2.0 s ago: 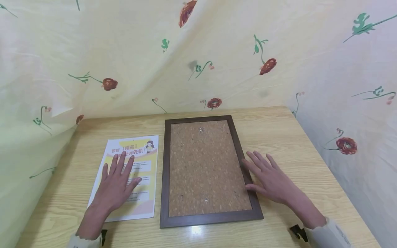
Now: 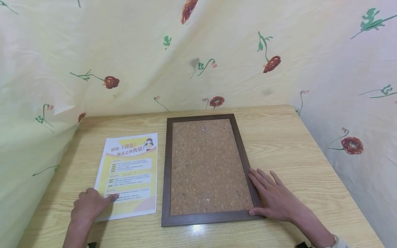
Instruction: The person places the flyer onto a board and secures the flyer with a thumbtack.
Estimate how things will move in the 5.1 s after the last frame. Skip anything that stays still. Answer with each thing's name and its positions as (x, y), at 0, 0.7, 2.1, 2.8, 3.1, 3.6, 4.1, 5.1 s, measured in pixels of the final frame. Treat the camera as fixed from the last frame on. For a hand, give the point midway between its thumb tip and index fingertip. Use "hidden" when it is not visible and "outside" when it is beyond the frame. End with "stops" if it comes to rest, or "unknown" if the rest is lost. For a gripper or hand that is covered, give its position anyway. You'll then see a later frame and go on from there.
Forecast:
yellow and white printed flyer: (128, 175) (128, 175) (115, 162) (124, 157) (133, 154) (145, 150) (154, 149) (174, 147)
left hand: (112, 196) (104, 196) (89, 178) (101, 175) (110, 171) (122, 167) (132, 166) (151, 164)

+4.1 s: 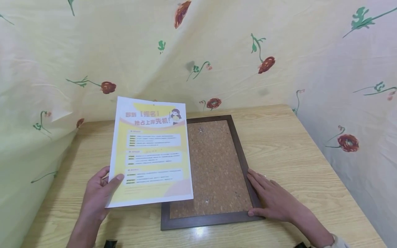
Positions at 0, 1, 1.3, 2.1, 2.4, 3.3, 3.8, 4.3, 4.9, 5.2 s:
yellow and white printed flyer: (151, 152) (172, 150) (179, 151) (193, 154) (198, 154) (206, 158) (208, 161) (207, 163) stops
left hand: (129, 169) (149, 167) (156, 168) (173, 168) (179, 169) (189, 170) (191, 171) stops

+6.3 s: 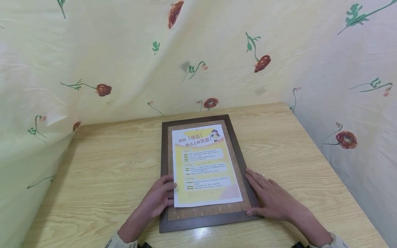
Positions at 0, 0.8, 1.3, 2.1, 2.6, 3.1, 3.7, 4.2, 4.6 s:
left hand: (182, 178) (164, 181) (160, 184) (178, 204) (181, 205) stops

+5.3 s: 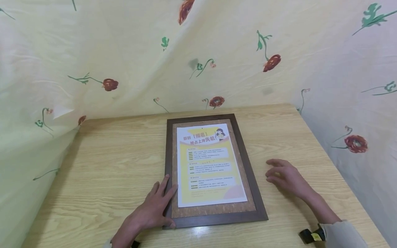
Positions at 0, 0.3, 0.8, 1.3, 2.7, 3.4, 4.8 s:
small metal thumbtack: (267, 177) (267, 177) (267, 175) (266, 170) (248, 147) (229, 133) (205, 124)
right hand: (274, 179) (274, 179) (274, 176) (273, 171) (255, 147) (236, 134) (211, 124)

